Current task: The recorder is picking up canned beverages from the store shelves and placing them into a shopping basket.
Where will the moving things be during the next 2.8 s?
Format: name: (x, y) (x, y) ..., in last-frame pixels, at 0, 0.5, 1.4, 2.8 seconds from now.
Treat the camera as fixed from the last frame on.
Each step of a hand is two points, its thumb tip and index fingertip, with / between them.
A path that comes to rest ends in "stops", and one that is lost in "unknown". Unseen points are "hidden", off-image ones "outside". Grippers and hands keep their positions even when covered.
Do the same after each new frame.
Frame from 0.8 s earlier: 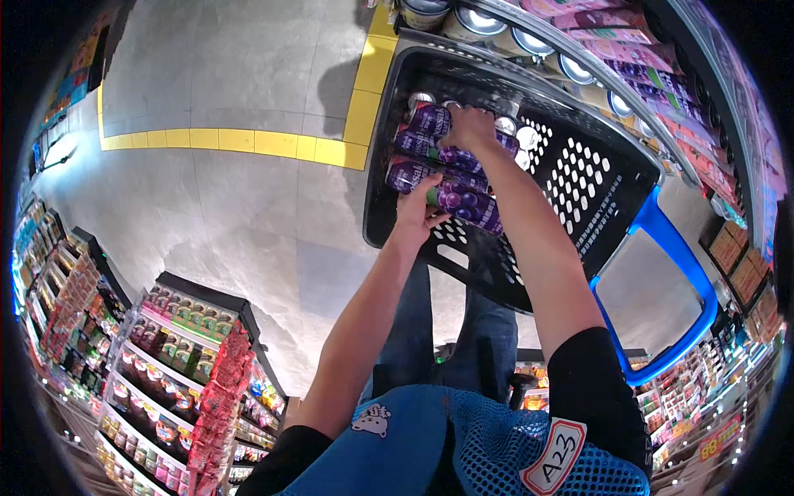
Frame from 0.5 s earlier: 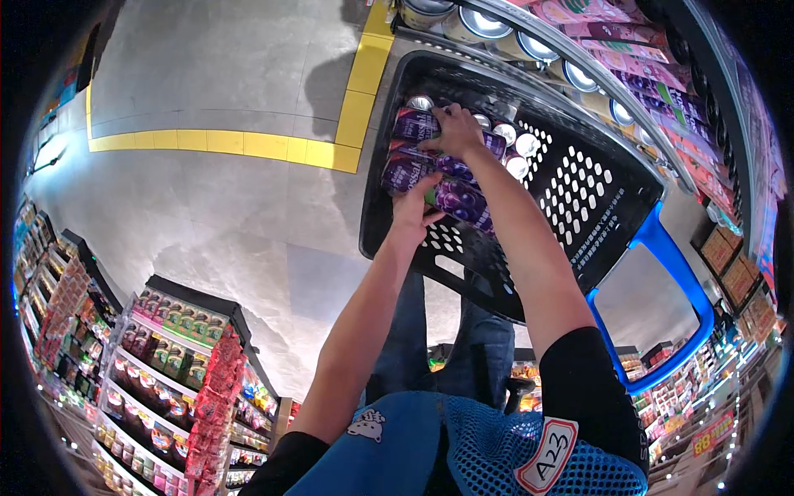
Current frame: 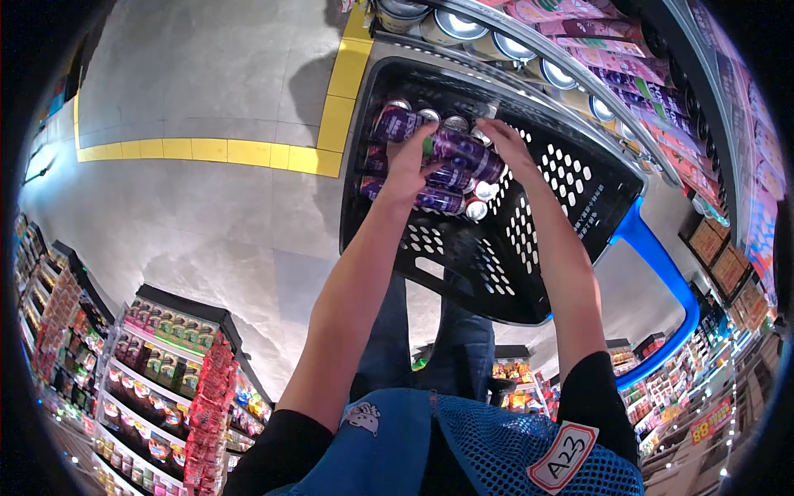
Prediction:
purple cylindrical can: (438, 141) (441, 104) (436, 95) (434, 123)
left hand: (436, 125)/(424, 124) (435, 83)/(420, 98) (450, 175)/(443, 167) (442, 153)/(418, 125)
right hand: (477, 125)/(479, 122) (486, 106)/(483, 110) (478, 102)/(482, 99) (457, 152)/(472, 127)

